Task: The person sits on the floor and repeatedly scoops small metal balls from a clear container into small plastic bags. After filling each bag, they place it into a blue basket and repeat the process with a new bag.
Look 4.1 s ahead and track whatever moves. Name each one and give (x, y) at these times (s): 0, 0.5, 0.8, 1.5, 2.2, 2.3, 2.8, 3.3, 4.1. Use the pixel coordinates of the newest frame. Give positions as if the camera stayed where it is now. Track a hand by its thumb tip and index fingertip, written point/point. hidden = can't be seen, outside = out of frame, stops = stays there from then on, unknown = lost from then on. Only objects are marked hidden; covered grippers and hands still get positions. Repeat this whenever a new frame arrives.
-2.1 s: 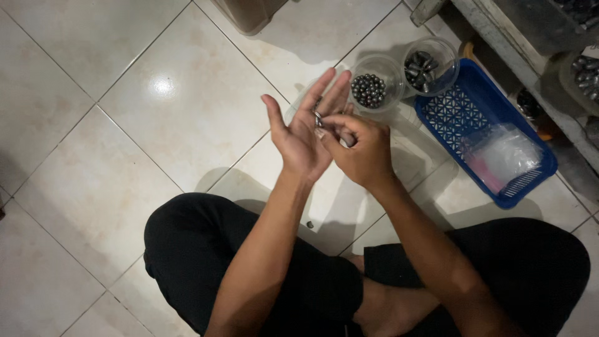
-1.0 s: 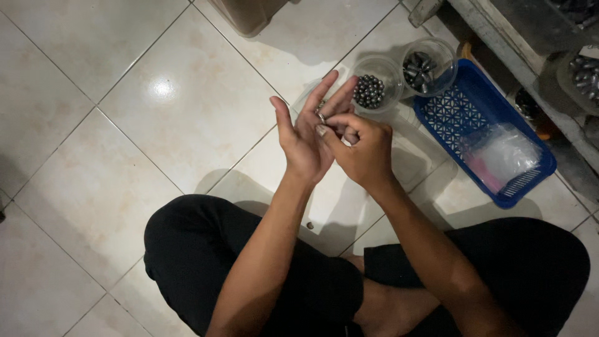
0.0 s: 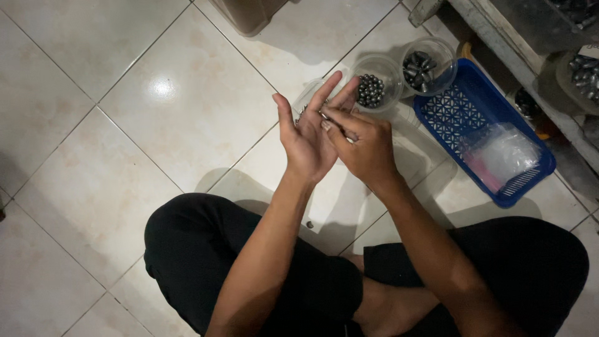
empty clear rectangular plastic container: (408, 155) (408, 155) (408, 155) (408, 155) (406, 158) (401, 155) (361, 94) (298, 33) (304, 38)
small oval metal sinker: (324, 115) (344, 109) hidden hidden hidden hidden hidden hidden hidden
left hand: (270, 97)/(339, 72) (239, 92)/(300, 62) (276, 115)/(295, 125) (407, 329)/(404, 308) (403, 311)/(400, 297) (399, 304)/(392, 290) (309, 121)/(282, 67) (271, 66)/(248, 49) (395, 175)/(397, 161)
right hand: (328, 122)/(321, 110) (349, 106)/(347, 118) (349, 127)/(341, 113) (487, 198)/(487, 187) (428, 192)/(432, 174) (436, 188)/(436, 174) (438, 111)/(437, 85) (336, 26)/(337, 13) (516, 157)/(518, 141)

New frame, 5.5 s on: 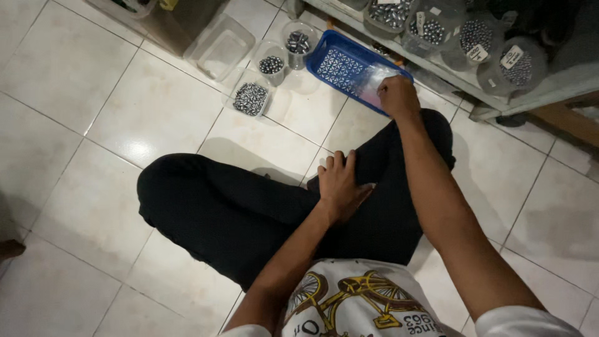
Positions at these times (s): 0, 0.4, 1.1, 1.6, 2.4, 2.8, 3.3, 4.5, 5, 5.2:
clear cup of round metal balls: (271, 64) (271, 64) (271, 64) (271, 64) (271, 64) (271, 64) (271, 64) (273, 70) (292, 97) (294, 100)
small clear plastic bag: hidden (372, 92) (346, 119) (344, 111) (317, 93) (297, 109) (296, 114) (247, 84) (261, 100) (266, 102)
left hand: (373, 190)/(352, 152) (368, 184)/(349, 154) (344, 122)/(343, 110) (341, 111)/(344, 102) (308, 93)/(306, 88) (306, 116)/(296, 70) (306, 129)/(291, 91) (260, 88)/(246, 75) (272, 102)/(266, 90) (277, 105)/(271, 87)
right hand: (383, 93)/(379, 90) (377, 95)/(373, 88) (349, 119)/(350, 113) (349, 108)/(348, 102) (329, 99)/(326, 97) (292, 109)/(294, 100) (301, 114)/(297, 121) (278, 84)/(278, 81) (299, 108)/(296, 97) (288, 100)/(289, 100)

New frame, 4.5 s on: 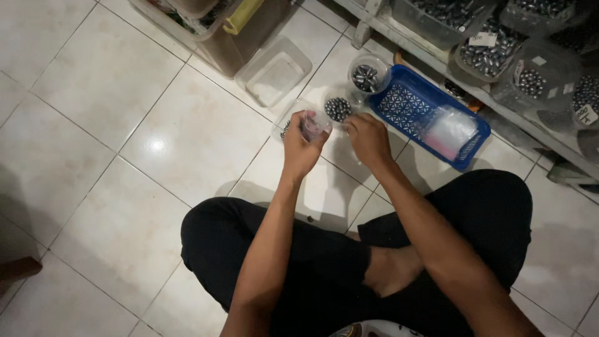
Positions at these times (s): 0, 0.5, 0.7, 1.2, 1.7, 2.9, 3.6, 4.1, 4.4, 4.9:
clear cup of round metal balls: (339, 108) (364, 146) stops
small clear plastic bag: (314, 125) (329, 146) (337, 152) (336, 147) (339, 143) (350, 146) (353, 148) (350, 150) stops
left hand: (328, 132)/(314, 115) (342, 150)/(336, 135) (349, 156)/(345, 135) (345, 153)/(341, 134) (350, 152)/(346, 130) (358, 154)/(351, 135) (358, 152)/(354, 145) stops
right hand: (345, 126)/(345, 121) (373, 161)/(369, 146) (352, 143)/(352, 141) (354, 151)/(355, 140) (352, 150)/(353, 144) (368, 147)/(364, 133) (369, 145)/(362, 137) (368, 145)/(362, 134) (366, 145)/(359, 136) (363, 148)/(359, 137)

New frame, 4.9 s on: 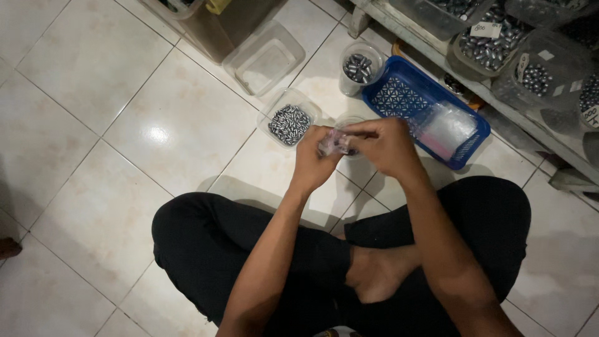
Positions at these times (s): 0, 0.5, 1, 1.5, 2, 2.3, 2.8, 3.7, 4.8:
small clear plastic bag: (332, 143) (332, 139) (320, 137) (315, 133) (318, 136) (324, 141) stops
left hand: (345, 146)/(338, 136) (343, 144)/(334, 134) (332, 140)/(329, 131) (326, 145)/(326, 129) (327, 148)/(327, 134) (331, 144)/(331, 135) (331, 142)/(330, 137) (331, 145)/(332, 140) (335, 145)/(333, 139)
right hand: (346, 140)/(342, 129) (351, 135)/(342, 118) (340, 143)/(345, 138) (340, 151)/(346, 149) (345, 142)/(342, 142) (358, 132)/(356, 123) (358, 129)/(351, 126) (353, 137)/(345, 130) (363, 133)/(342, 129)

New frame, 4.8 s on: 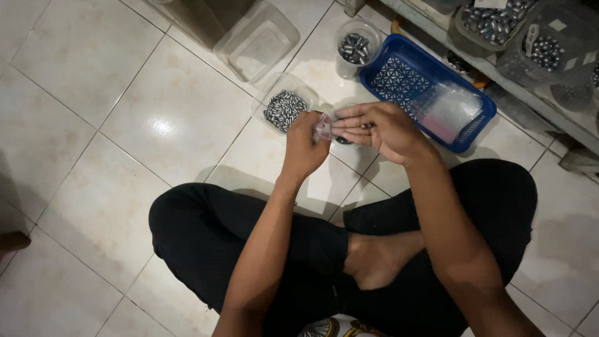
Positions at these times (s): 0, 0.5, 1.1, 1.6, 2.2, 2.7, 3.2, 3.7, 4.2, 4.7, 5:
handful of small metal balls: (365, 125) (337, 125) hidden hidden hidden hidden hidden hidden hidden hidden hidden
left hand: (329, 131)/(327, 125) (329, 130)/(327, 126) (329, 131)/(327, 126) (329, 129)/(326, 126) (318, 124)/(319, 126) (323, 130)/(327, 131) (325, 137)/(327, 132) (324, 131)/(323, 128) (329, 127)/(326, 128) (330, 129)/(325, 129) (332, 133)/(325, 128)
right hand: (357, 117)/(337, 113) (351, 122)/(337, 118) (346, 127)/(336, 115) (344, 122)/(334, 109) (340, 131)/(335, 129) (333, 129)/(343, 127) (337, 133)/(340, 135) (356, 107)/(349, 107) (354, 110)/(347, 106) (362, 109)/(343, 105) (352, 123)/(347, 113)

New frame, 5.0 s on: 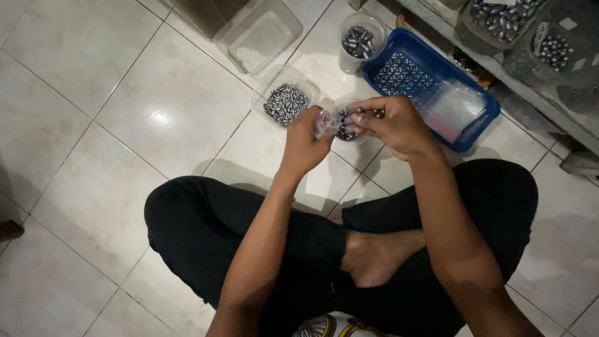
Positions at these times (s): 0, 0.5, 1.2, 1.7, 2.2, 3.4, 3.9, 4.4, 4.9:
handful of small metal balls: (373, 114) (367, 124) (368, 117) (343, 117) (343, 116) hidden hidden hidden hidden
right hand: (355, 119)/(349, 108) (354, 113)/(343, 109) (346, 123)/(342, 115) (350, 119)/(342, 115) (350, 124)/(342, 116) (354, 128)/(337, 112) (352, 129)/(345, 120) (339, 128)/(344, 118) (339, 130)/(343, 129)

